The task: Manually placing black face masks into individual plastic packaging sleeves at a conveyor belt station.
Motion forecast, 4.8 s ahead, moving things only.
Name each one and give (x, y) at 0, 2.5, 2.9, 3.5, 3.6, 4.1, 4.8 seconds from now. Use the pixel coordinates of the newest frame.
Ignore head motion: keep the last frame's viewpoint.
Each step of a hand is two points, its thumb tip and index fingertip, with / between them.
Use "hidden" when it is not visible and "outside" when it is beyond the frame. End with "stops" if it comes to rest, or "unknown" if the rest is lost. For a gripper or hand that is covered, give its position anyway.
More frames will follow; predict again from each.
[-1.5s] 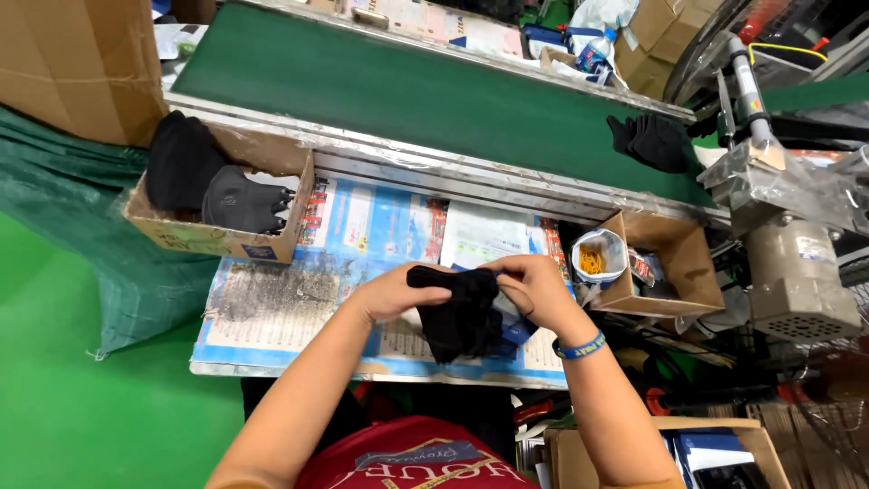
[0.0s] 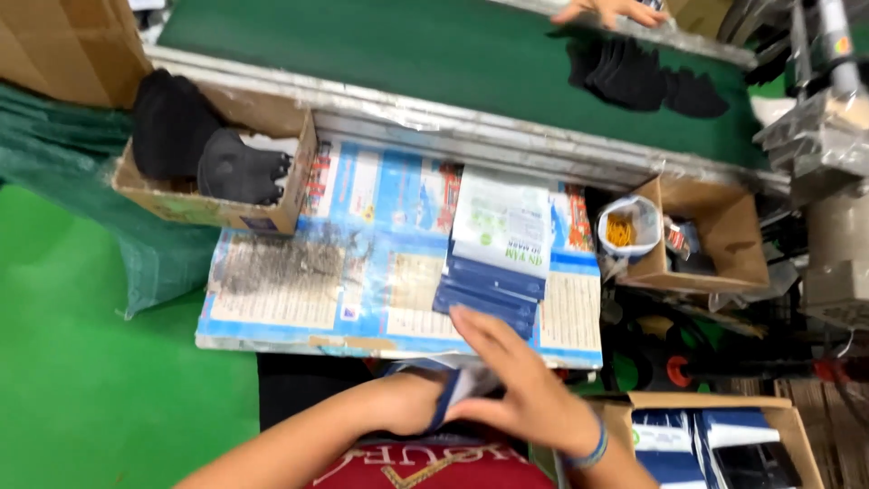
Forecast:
stack of black face masks: (695, 95) (695, 95) (695, 95) (695, 95) (695, 95) (695, 95) (554, 59)
left hand: (470, 400)/(481, 375) (373, 263)/(374, 257) (367, 262)/(367, 255) (353, 264)/(354, 258) (352, 265)/(352, 260) stops

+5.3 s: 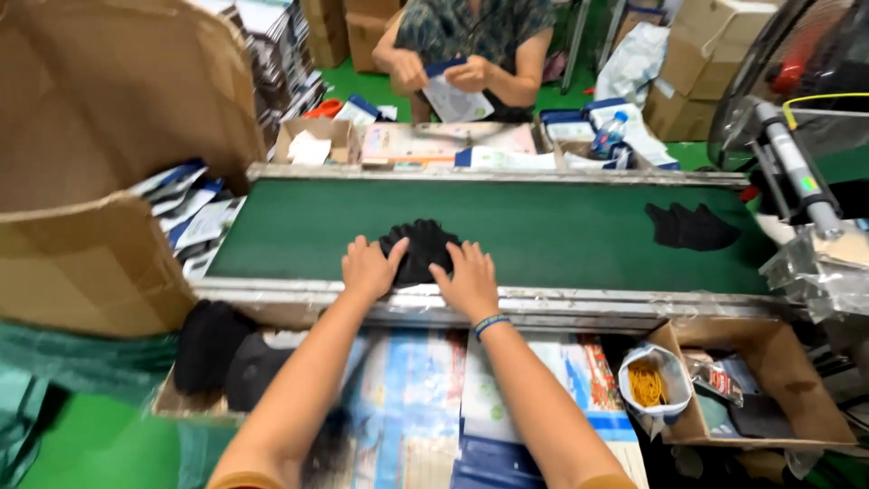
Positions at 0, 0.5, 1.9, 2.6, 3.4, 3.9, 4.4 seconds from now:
stack of black face masks: (420, 251) (401, 395) outside outside outside hidden hidden
white and blue plastic sleeve: (505, 394) (505, 394) (513, 408) outside (489, 455) outside outside
left hand: (409, 251)/(383, 250) (403, 403)/(383, 357) outside outside/(489, 467) (453, 475)/(452, 453) outside outside
right hand: (434, 266)/(452, 242) (424, 398)/(424, 380) (524, 476)/(528, 471) (516, 448)/(506, 443) outside/(447, 465) outside outside

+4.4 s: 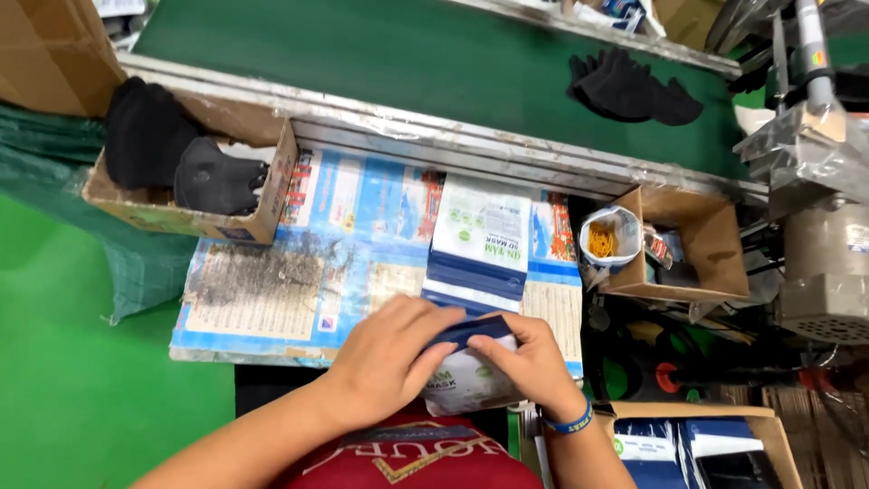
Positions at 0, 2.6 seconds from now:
left hand: (450, 354)/(458, 330) (362, 289)/(359, 268)
right hand: (473, 348)/(470, 341) (495, 468)/(482, 448)

